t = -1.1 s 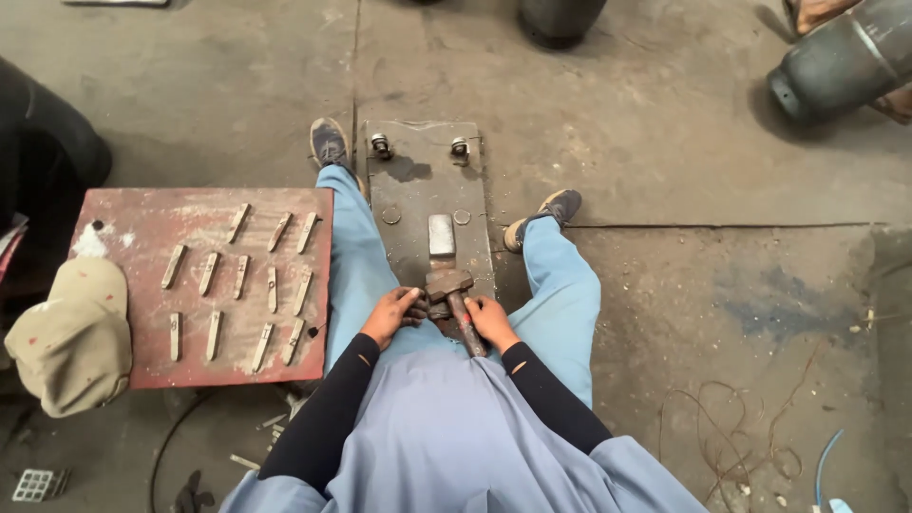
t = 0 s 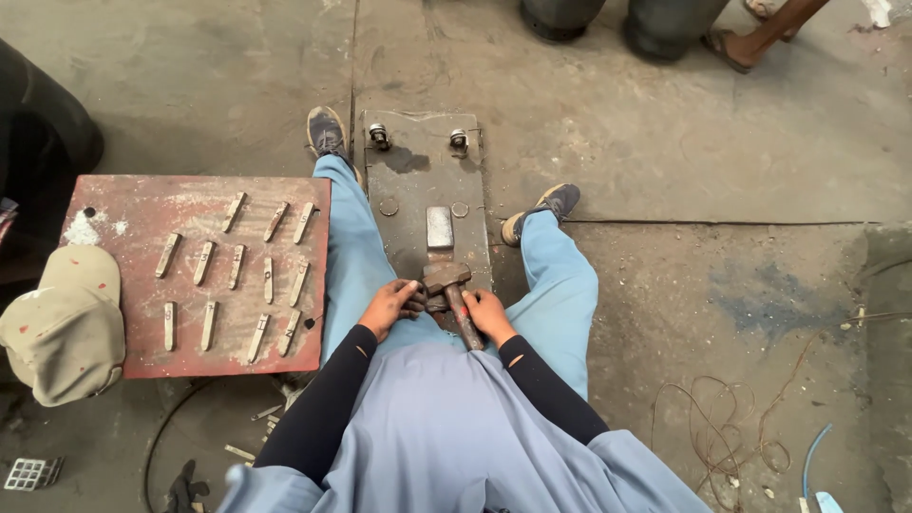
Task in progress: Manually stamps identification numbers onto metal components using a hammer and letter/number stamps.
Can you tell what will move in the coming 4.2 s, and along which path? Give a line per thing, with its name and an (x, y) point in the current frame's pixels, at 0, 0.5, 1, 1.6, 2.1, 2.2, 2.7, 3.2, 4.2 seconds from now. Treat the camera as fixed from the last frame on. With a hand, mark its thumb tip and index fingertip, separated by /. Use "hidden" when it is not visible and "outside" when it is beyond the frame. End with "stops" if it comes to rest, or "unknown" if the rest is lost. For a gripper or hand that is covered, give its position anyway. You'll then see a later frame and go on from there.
rusty metal hammer: (456, 296) (454, 295) (454, 295) (457, 292) (462, 283) (463, 281) (458, 273) (458, 277) (460, 283)
left hand: (414, 282)/(421, 289) (413, 281)/(420, 287) (412, 281)/(420, 286) (414, 278)/(422, 285) (402, 283)/(407, 286) (346, 305)/(347, 300) (246, 365)/(202, 360) (249, 369)/(196, 362) (273, 364)/(202, 359)
right hand: (464, 291)/(469, 299) (463, 290)/(470, 298) (463, 289)/(471, 298) (466, 286)/(473, 290) (472, 277)/(473, 286) (470, 275)/(474, 285) (467, 270)/(471, 277) (466, 273)/(471, 277) (465, 278)/(471, 288)

